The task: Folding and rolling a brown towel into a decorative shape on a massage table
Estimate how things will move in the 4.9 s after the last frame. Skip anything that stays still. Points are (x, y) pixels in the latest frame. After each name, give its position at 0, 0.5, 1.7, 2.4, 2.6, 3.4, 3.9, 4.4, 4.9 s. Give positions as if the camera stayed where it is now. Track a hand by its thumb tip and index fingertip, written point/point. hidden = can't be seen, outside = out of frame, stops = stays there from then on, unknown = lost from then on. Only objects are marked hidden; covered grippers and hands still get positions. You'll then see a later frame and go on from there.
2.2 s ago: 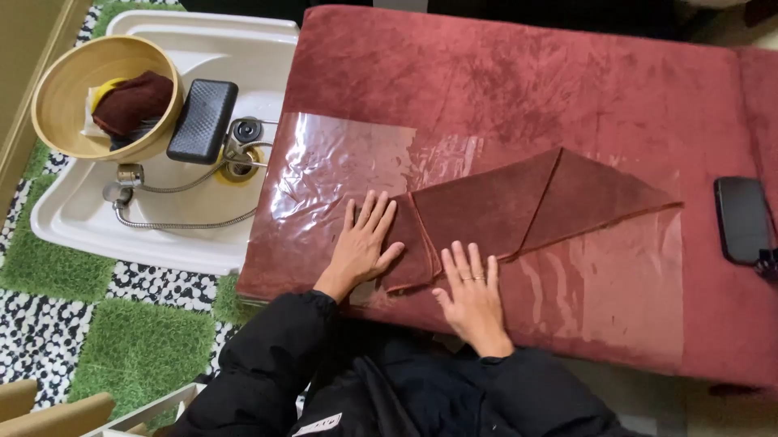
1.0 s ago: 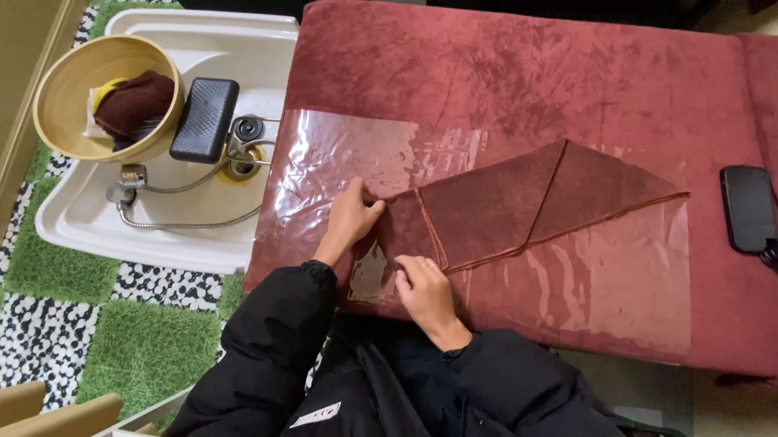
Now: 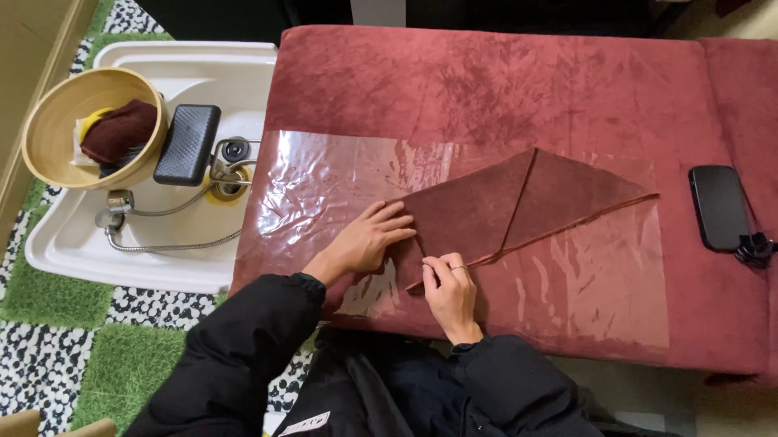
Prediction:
brown towel: (504, 211) (505, 212) (512, 206) (510, 210) (481, 207) (480, 255) (483, 253) (482, 247) (484, 244)
left hand: (381, 240)/(413, 232) (386, 237)/(408, 226) (409, 207)/(408, 201) (402, 230)/(424, 222) (391, 247)/(405, 233) (436, 334)/(454, 320) (424, 337)/(426, 317) (429, 317)/(424, 304) (433, 324)/(432, 289)
right hand: (429, 268)/(426, 263) (406, 275)/(410, 257) (438, 263)/(436, 257) (414, 274)/(432, 258) (424, 277)/(432, 257) (497, 364)/(493, 342) (496, 356)/(495, 339) (506, 342)/(505, 330) (501, 331)/(505, 315)

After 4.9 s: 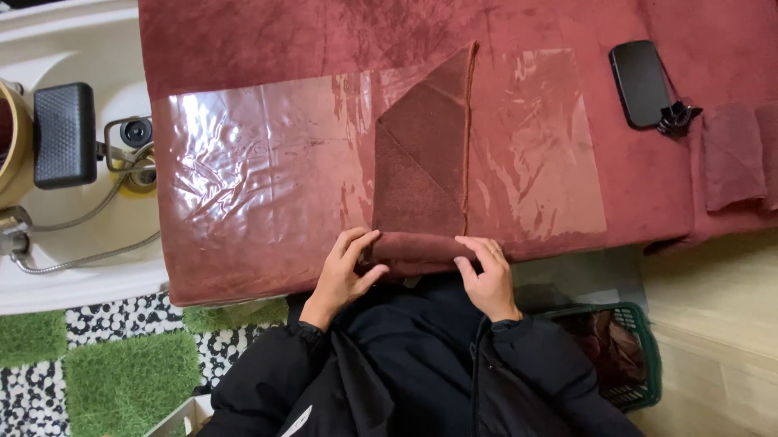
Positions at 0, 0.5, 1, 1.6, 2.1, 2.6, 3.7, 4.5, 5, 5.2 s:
brown towel: (422, 174) (424, 175) (422, 174) (422, 172) (424, 149) (428, 110) (433, 88) (420, 67) (421, 60) (428, 102)
left hand: (388, 265)/(379, 232) (384, 250)/(379, 239) (383, 237)/(384, 233) (379, 215)/(376, 211) (434, 223)/(427, 182) (401, 158)/(405, 118) (433, 55)/(420, 20) (456, 106)/(444, 37) (436, 82)/(438, 49) (440, 122)/(436, 74)
right hand: (456, 255)/(457, 239) (463, 260)/(469, 240) (465, 233)/(466, 232) (452, 238)/(457, 222) (411, 266)/(421, 219) (408, 159)/(423, 126) (427, 184)/(445, 147) (414, 172)/(437, 136) (419, 168)/(440, 139) (424, 169)/(439, 144)

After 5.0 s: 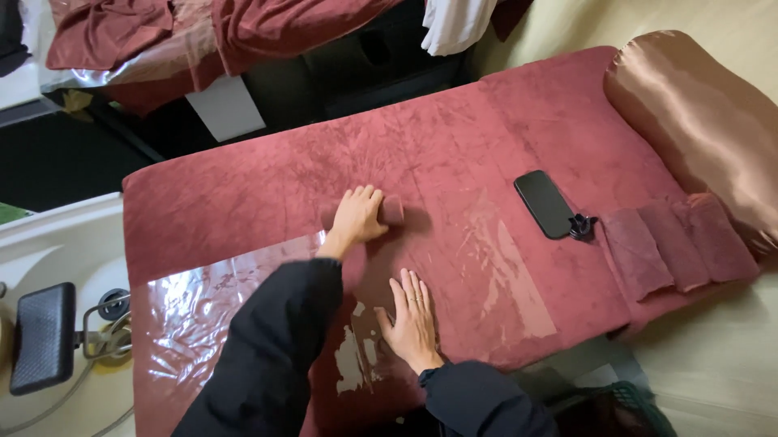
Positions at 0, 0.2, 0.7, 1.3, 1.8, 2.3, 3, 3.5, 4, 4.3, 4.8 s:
brown towel: (367, 212) (373, 261) (350, 368) (369, 368) (347, 391) (343, 377) (315, 383) (314, 391) (287, 420) (289, 423) (307, 391)
left hand: (383, 227)/(379, 203) (386, 274)/(376, 238) (379, 361)/(337, 336) (382, 434)/(378, 369) outside/(363, 372) (317, 386)/(347, 379) (295, 393)/(279, 364) (343, 392)/(301, 357) outside/(271, 391) (317, 414)/(269, 395) (298, 389)/(284, 368)
right hand: (379, 308)/(393, 280) (384, 307)/(393, 282) (352, 379)/(355, 345) (389, 334)/(383, 313) (355, 352)/(351, 335) (337, 391)/(351, 379) (314, 407)/(332, 404) (311, 430)/(332, 419) outside/(308, 424) outside outside

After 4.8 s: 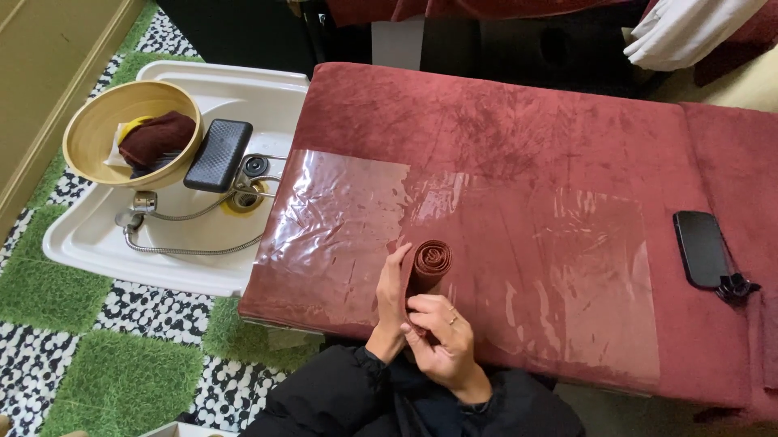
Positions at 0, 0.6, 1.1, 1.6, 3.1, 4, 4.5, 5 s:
brown towel: (427, 269) (419, 261) (433, 278) (425, 265) (529, 172) stops
clear plastic sheet: (458, 265) (458, 265) (458, 265) (458, 265) (465, 246) (506, 241) (527, 219) (512, 210)
left hand: (410, 270)/(409, 247) (411, 257)/(436, 276) (404, 260)/(411, 263) (387, 254)/(378, 267) (265, 261)/(263, 270) (337, 182)/(327, 184) (398, 121)/(384, 93) (382, 255)/(362, 252)
right hand: (405, 326)/(412, 321) (425, 310)/(451, 266) (449, 289)/(453, 262) (443, 278)/(469, 251) (628, 284)/(638, 295) (686, 356)/(682, 365) (667, 394)/(663, 403) unknown

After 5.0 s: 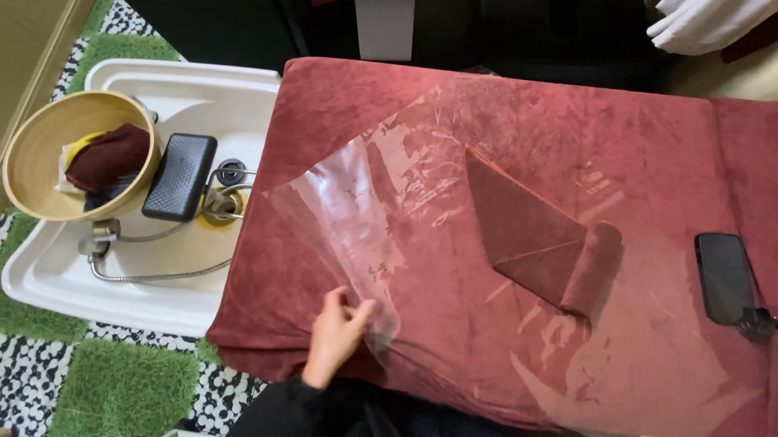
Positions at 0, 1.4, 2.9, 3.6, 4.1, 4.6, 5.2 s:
brown towel: (541, 243) (541, 243) (489, 252) (496, 323) (471, 313) (454, 259) (446, 211)
clear plastic sheet: (511, 261) (473, 247) (431, 246) stops
left hand: (365, 299)/(345, 290) (294, 378)/(291, 373) (468, 304)/(447, 269) (442, 394)/(440, 371) (425, 406)/(440, 386) unknown

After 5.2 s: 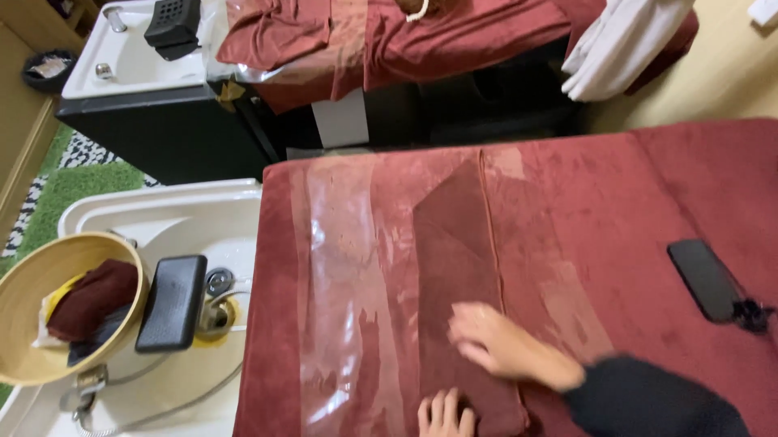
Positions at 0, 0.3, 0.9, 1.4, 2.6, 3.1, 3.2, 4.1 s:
brown towel: (464, 297) (461, 312) (462, 324) (463, 336) (465, 349) stops
left hand: (465, 408)/(467, 418) outside outside outside outside outside outside outside
right hand: (459, 343)/(452, 339) outside outside outside outside outside outside outside

